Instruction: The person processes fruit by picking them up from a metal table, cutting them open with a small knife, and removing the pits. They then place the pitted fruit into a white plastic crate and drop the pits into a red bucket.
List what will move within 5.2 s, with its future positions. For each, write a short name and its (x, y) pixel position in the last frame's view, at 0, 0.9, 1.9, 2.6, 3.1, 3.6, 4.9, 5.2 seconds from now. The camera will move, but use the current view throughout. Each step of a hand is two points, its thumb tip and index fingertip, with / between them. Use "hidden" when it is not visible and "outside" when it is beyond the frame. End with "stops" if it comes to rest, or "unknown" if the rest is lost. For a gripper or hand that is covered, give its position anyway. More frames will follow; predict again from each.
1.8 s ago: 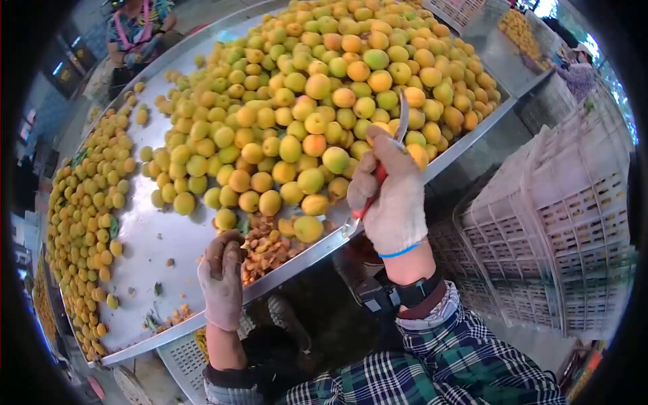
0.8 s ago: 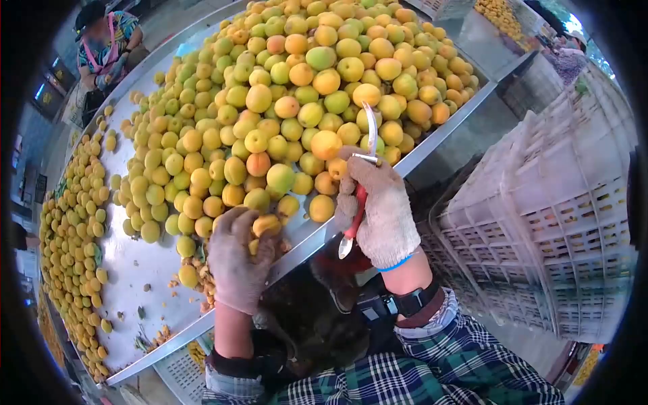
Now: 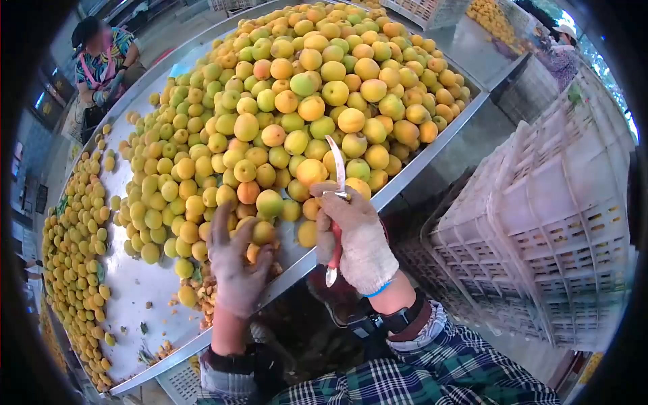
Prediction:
red-handled curved knife: (337, 213) (185, 323) (189, 334) (191, 334) (189, 328) (188, 331) stops
yellow-orange apricot: hidden (183, 327) (175, 337) (169, 325) (160, 326) (159, 331) (172, 331) (173, 332)
left hand: (255, 246)/(253, 219) (180, 332)/(184, 312) (155, 331)/(174, 318) (144, 325)/(169, 310) (148, 331)/(156, 304) (151, 340)/(161, 310) (161, 334)/(178, 318) (162, 336)/(169, 314)
right hand: (330, 200)/(317, 193) (198, 336)/(177, 300) (193, 358)/(180, 328) (190, 345)/(186, 304) (189, 338)/(184, 302) (188, 341)/(181, 303) (204, 344)/(179, 305) (206, 344)/(183, 304)

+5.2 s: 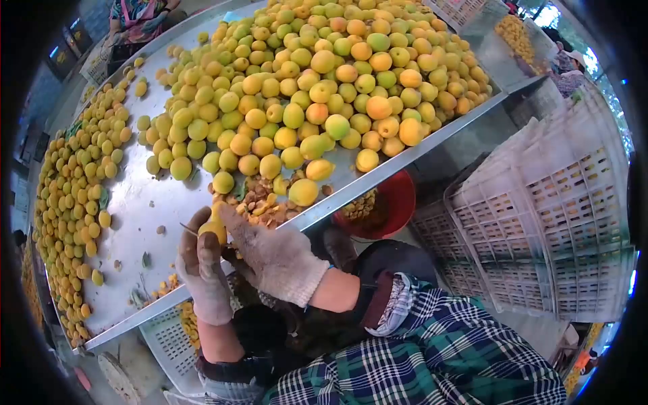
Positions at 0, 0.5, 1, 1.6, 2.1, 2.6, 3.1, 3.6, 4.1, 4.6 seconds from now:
red-handled curved knife: (223, 244) (226, 245) (251, 238) (221, 246) (257, 232) (259, 239) (331, 170) (375, 152) (363, 160) (340, 169)
yellow-orange apricot: (213, 235) (240, 240) (249, 239) (229, 233) (222, 227) (240, 220) (249, 234) (279, 241) (289, 248) (289, 263)
left hand: (202, 235)/(209, 216) (258, 241)/(245, 224) (257, 243)/(250, 221) (196, 217)/(228, 203) (201, 221)/(221, 210) (234, 230)/(244, 208) (223, 213)/(259, 215) (246, 220)/(291, 228) (272, 227)/(287, 234) (279, 235)/(291, 242)
right hand: (244, 261)/(232, 205) (242, 241)/(243, 229) (251, 259)/(240, 244) (249, 253)/(255, 233) (238, 239)/(235, 200) (255, 233)/(252, 219) (312, 145)/(295, 157) (356, 136)/(316, 150) (319, 183)/(300, 179) (351, 129)/(328, 163)

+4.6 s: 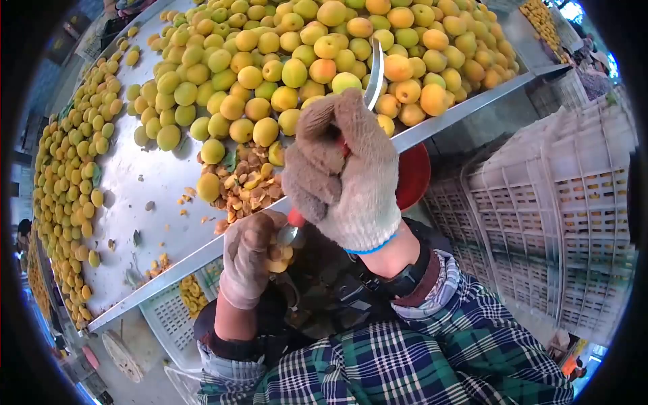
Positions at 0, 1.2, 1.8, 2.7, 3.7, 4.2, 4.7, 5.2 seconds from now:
red-handled curved knife: (346, 144) (271, 173) (409, 114) (412, 81) (218, 225) (222, 220) (229, 221) (224, 226)
yellow-orange apricot: (278, 256) (124, 254) hidden hidden hidden hidden hidden hidden
oval yellow apricot: (323, 137) (323, 137) (323, 137) (301, 120) (208, 227) (203, 230) (198, 207) (193, 213)
left hand: (263, 226)/(284, 227) (102, 245)/(116, 233) (165, 231)/(159, 219) (319, 128)/(304, 106) (181, 219)/(207, 203) (168, 211)/(209, 209) (150, 196)/(203, 184) (146, 207)/(197, 191)
right hand: (364, 89)/(329, 134) (252, 170)/(257, 138) (422, 71)/(412, 62) (403, 76)/(390, 82) (226, 239)/(214, 172) (222, 258)/(209, 215) (232, 236)/(240, 171) (222, 241)/(232, 175)

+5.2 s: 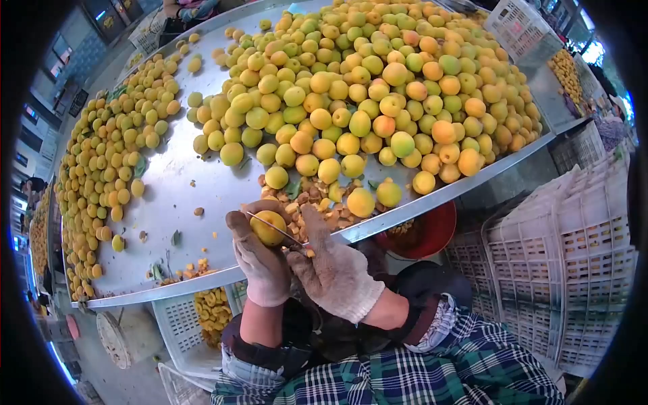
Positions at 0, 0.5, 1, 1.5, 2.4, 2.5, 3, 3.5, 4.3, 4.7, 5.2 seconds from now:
red-handled curved knife: (298, 244) (287, 230) (277, 246) (286, 250) (302, 247) (297, 242) (290, 243) (306, 251) (347, 225) (302, 277) (421, 204)
oval yellow apricot: (267, 228) (264, 218) (257, 233) (263, 231) (299, 241) (299, 239) (303, 239) (307, 249) (310, 223) (269, 234) (334, 260)
left hand: (230, 212)/(276, 210) (269, 223)/(263, 195) (229, 223)/(256, 203) (242, 222)/(270, 207) (317, 249)/(300, 228) (311, 243)/(295, 221) (322, 241)/(308, 224) (318, 251)/(308, 228) (275, 212)/(301, 201) (247, 212)/(270, 194) (313, 223)/(340, 245)
right hand: (293, 256)/(313, 203) (288, 247)/(302, 206) (279, 264)/(298, 210) (280, 259)/(296, 211) (310, 256)/(313, 242) (310, 254)/(312, 239) (322, 243)/(321, 230) (317, 262)/(310, 253) (320, 247)/(306, 198) (296, 282)/(275, 233) (428, 166)/(401, 176)

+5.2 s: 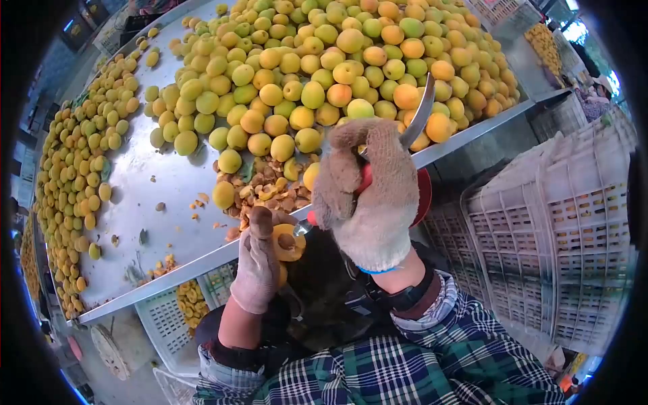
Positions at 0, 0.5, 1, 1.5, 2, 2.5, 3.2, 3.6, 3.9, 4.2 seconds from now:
red-handled curved knife: (369, 172) (377, 171) (356, 163) (327, 188) (256, 232) (249, 244) (433, 141) (428, 133) (405, 141) (384, 142)
oval yellow apricot: (287, 244) (301, 246) (298, 246) (285, 255) (244, 228) (239, 241) hidden hidden hidden hidden
left hand: (254, 205)/(294, 227) (280, 218)/(293, 213) (276, 205)/(300, 227) (247, 206)/(292, 226) (206, 194)/(251, 188) (221, 209)/(252, 207) (139, 312)/(139, 305) (214, 218)/(218, 203) (270, 173)/(282, 169) (268, 174)/(278, 171)
right hand: (373, 126)/(341, 140) (315, 177)/(315, 163) (369, 119)/(338, 148) (347, 130)/(334, 151) (253, 231)/(241, 205) (231, 243)/(229, 227) (438, 102)/(432, 94) (423, 134)/(429, 135) (398, 148)/(411, 154) (383, 154)/(396, 152)

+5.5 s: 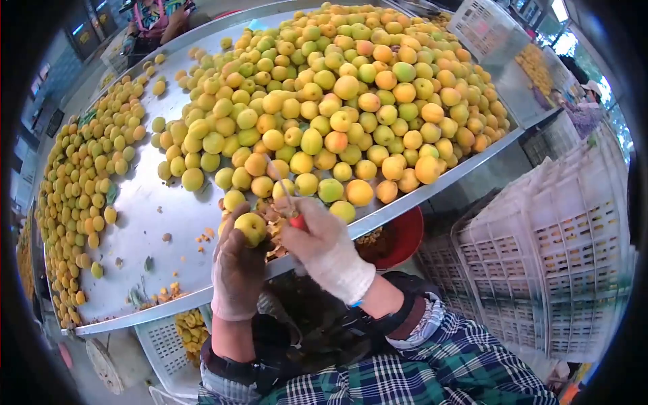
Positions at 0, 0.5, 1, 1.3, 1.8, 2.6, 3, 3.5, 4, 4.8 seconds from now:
red-handled curved knife: (293, 212) (281, 226) (269, 235) (267, 245) (257, 252) (264, 255) (260, 257) (263, 257) (268, 249) (265, 246)
greenish-yellow apricot: (250, 229) (251, 237) (254, 241) (253, 251) (246, 257) (236, 239) (227, 236) (231, 234) (234, 234) (224, 227)
left hand: (241, 232)/(250, 205) (242, 241)/(255, 215) (229, 230)/(254, 215) (239, 241)/(251, 235) (241, 247)/(242, 238) (207, 226)/(241, 219) (210, 231)/(236, 219) (205, 226)/(235, 219) (231, 236)/(241, 218) (243, 244)/(226, 222)
right hand: (282, 229)/(282, 208) (275, 242)/(282, 190) (278, 254)/(277, 204) (265, 264)/(275, 211) (256, 270)/(258, 232) (262, 269)/(276, 220) (259, 269)/(272, 230) (258, 271)/(267, 228) (258, 266)/(258, 232) (259, 265)/(272, 234)

